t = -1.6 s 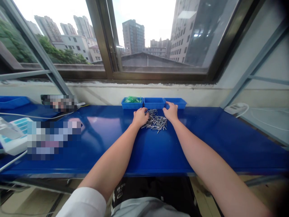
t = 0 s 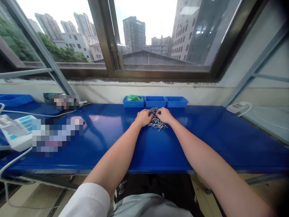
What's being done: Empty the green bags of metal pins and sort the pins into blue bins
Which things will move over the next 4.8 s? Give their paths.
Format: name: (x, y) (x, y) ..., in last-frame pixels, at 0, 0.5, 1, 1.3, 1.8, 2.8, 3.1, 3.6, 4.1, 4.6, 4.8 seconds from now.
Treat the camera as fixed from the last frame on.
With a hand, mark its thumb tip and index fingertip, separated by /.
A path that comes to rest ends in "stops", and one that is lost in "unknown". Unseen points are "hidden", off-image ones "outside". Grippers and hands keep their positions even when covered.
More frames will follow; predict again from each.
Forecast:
right hand: (157, 114)/(156, 115) (155, 111)/(154, 111) (153, 110)/(156, 110) (155, 109)/(157, 111) (158, 108)/(157, 110) (160, 110)/(161, 101) (158, 111)/(162, 101) (157, 113)/(159, 110) (158, 114)/(156, 115) stops

